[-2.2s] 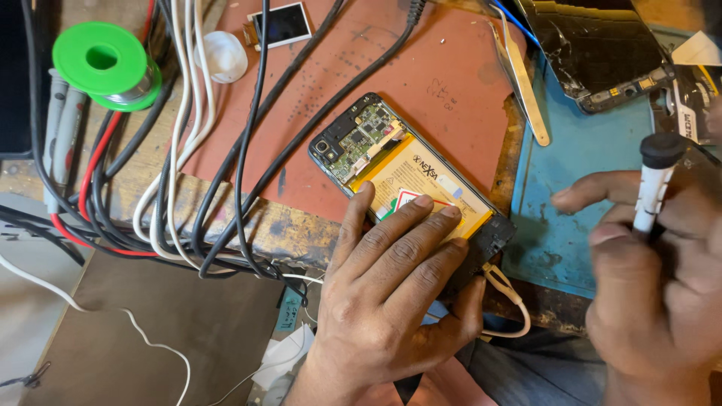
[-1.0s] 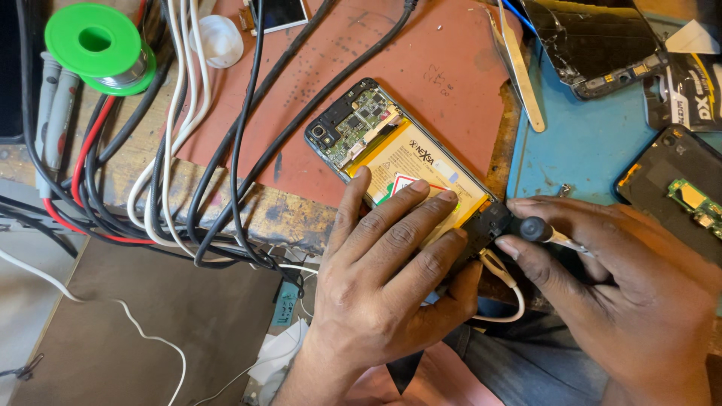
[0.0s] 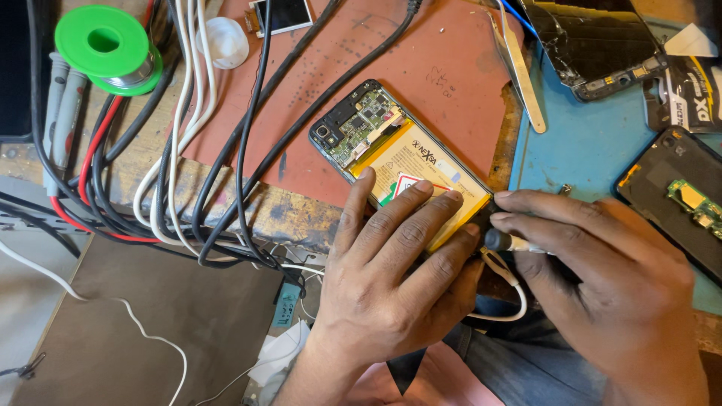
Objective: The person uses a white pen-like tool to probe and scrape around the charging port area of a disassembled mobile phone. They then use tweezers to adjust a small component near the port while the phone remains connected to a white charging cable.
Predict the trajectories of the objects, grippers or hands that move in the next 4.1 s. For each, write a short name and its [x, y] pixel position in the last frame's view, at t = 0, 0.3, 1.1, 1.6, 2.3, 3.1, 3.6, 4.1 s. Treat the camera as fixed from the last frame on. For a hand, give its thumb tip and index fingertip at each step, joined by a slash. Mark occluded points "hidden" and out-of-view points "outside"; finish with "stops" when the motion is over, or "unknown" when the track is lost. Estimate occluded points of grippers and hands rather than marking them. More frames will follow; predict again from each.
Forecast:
white precision screwdriver with black cap: [519, 244] [507, 248] [610, 231] [540, 230] [551, 232] [576, 247] [578, 256] [652, 245]
small black plastic phone cover piece: [476, 226] [476, 226] [476, 226] [476, 226] [476, 226] [477, 234] [472, 241] [428, 210]
left hand: [471, 263]/[468, 233] [493, 273]/[468, 238] [464, 235]/[468, 235] [461, 237]/[466, 226] [461, 274]/[461, 217] [460, 269]/[448, 213] [468, 259]/[453, 215] [423, 234]/[397, 194]
right hand: [515, 242]/[511, 209] [512, 248]/[503, 216] [579, 225]/[586, 188] [506, 241]/[525, 187] [513, 225]/[520, 188] [531, 232]/[529, 202] [532, 241]/[530, 210] [573, 207]/[592, 176]

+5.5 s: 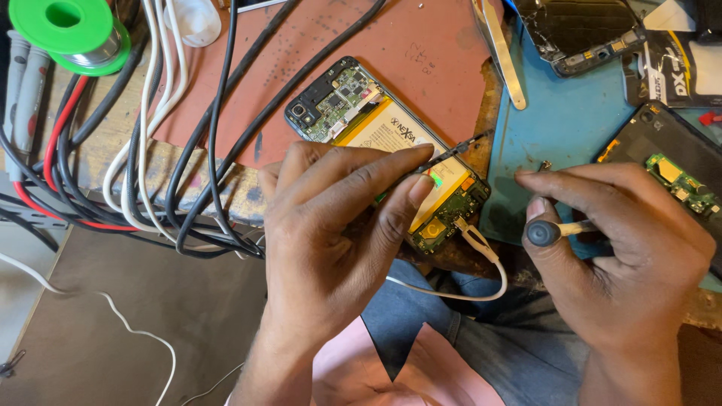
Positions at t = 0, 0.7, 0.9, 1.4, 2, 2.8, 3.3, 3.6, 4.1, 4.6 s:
white precision screwdriver with black cap: [570, 229] [576, 228] [585, 222] [569, 199] [622, 151] [632, 170] [681, 242] outside outside [702, 302]
small black plastic phone cover piece: [440, 159] [445, 192] [445, 207] [460, 190] [509, 152] [518, 152] [522, 190] [535, 214] [555, 199] [535, 222]
left hand: [425, 187]/[420, 149] [424, 226]/[424, 172] [427, 234]/[426, 187] [440, 223]/[442, 177] [481, 216]/[518, 156] [483, 222]/[517, 163] [500, 245]/[520, 210] [520, 266]/[539, 237] [489, 262]/[527, 215] [517, 258]/[525, 199]
right hand: [532, 200]/[540, 180] [534, 195]/[544, 178] [538, 188]/[545, 167] [508, 174]/[522, 143] [590, 131]/[536, 129] [610, 144]/[554, 133] [585, 210]/[612, 160] [657, 231]/[675, 201] [675, 246]/[697, 225] [581, 233]/[614, 189]

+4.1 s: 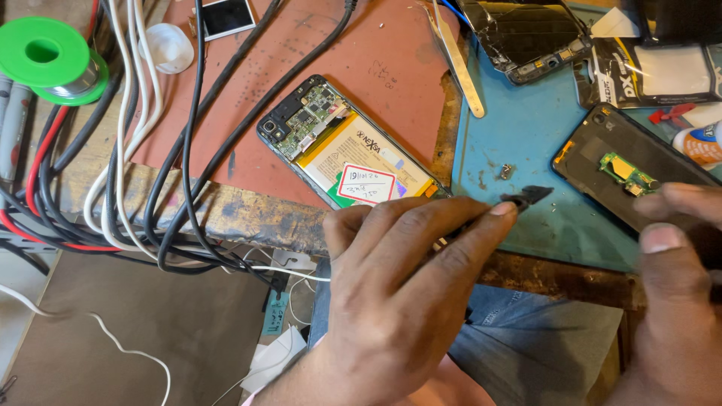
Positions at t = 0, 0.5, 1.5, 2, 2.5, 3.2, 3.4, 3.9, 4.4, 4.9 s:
white precision screwdriver with black cap: [692, 277] [671, 292] [667, 247] [655, 293] [666, 286] [540, 236] [572, 251] [531, 343] [589, 286] [551, 235]
small black plastic phone cover piece: [519, 200] [507, 223] [554, 190] [561, 177] [570, 189] [369, 209] [361, 235] [450, 261] [521, 203] [502, 206]
opened phone with yellow-edged battery: [354, 166] [354, 166] [354, 166] [354, 166] [354, 166] [354, 166] [354, 166] [354, 166] [357, 157] [354, 144]
left hand: [463, 264]/[493, 216] [488, 258]/[488, 201] [533, 234]/[538, 195] [542, 244]/[546, 188] [538, 267]/[553, 200] [369, 235]/[356, 203] [373, 267]/[353, 212] [446, 311]/[404, 266] [414, 254]/[395, 237] [427, 242]/[401, 216]
right hand: [649, 239]/[668, 218] [556, 231]/[583, 187] [559, 211]/[580, 180] [555, 195]/[593, 174] [554, 199]/[592, 189] [519, 208]/[601, 129] [554, 200]/[614, 140] [490, 244]/[479, 216] [529, 217]/[558, 197] [528, 213]/[528, 173]

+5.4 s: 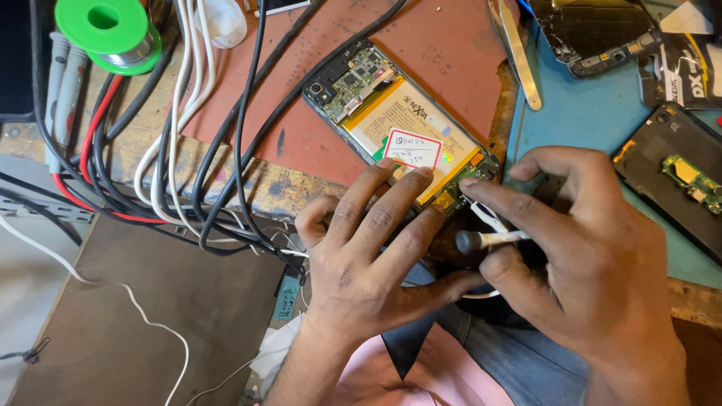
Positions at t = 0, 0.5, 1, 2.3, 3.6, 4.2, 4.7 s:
white precision screwdriver with black cap: [500, 238] [534, 261] [529, 261] [525, 277] [525, 276] [518, 277] [519, 277]
white charging cable: [496, 223] [500, 225] [510, 234] [506, 233] stops
left hand: [481, 263]/[436, 209] [460, 256]/[444, 200] [459, 250]/[448, 198] [462, 254]/[432, 190] [457, 249]/[446, 191] [461, 256]/[449, 193] [461, 258]/[447, 196]
right hand: [492, 246]/[483, 183] [484, 219]/[505, 180] [488, 228]/[511, 190] [487, 221]/[508, 200] [485, 224]/[503, 202] stops

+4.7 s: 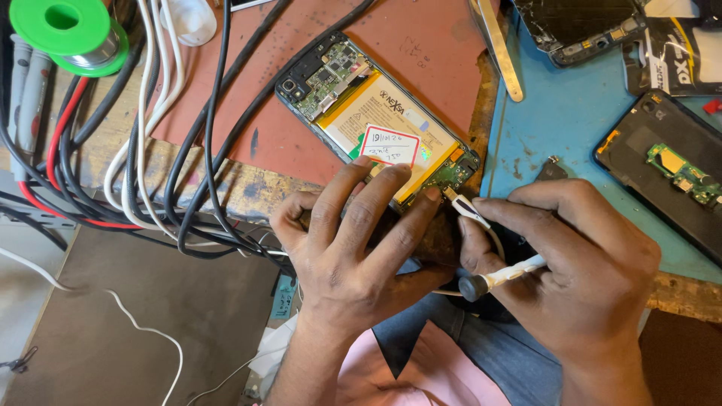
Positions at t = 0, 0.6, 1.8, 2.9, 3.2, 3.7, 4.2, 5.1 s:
white precision screwdriver with black cap: [508, 273] [504, 272] [505, 280] [501, 281] [501, 283] [494, 240] [477, 219] [440, 170]
left hand: [451, 254]/[433, 192] [446, 256]/[432, 192] [421, 223]/[433, 192] [413, 232]/[431, 193] [413, 230]/[433, 192] [426, 228]/[434, 192] [429, 227]/[434, 195] [422, 226]/[425, 200]
right hand: [471, 223]/[486, 197] [470, 221]/[482, 196] [476, 224]/[489, 198] [472, 225]/[484, 198] [473, 223]/[485, 199] [455, 240]/[482, 173] [443, 244]/[467, 161] [418, 185]/[420, 94]

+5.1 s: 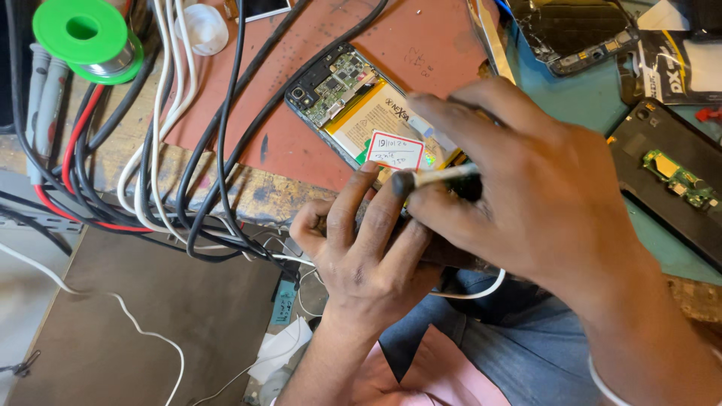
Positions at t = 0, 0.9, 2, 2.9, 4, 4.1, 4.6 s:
white precision screwdriver with black cap: [442, 175] [388, 123] [388, 123] [570, 95] [580, 114] [577, 109] [568, 105]
right hand: [421, 189]/[423, 102] [379, 158]/[378, 76] [381, 156]/[379, 73] [566, 134]/[566, 80] [557, 130]/[552, 124] [545, 119]/[547, 115] [511, 148]/[565, 108]

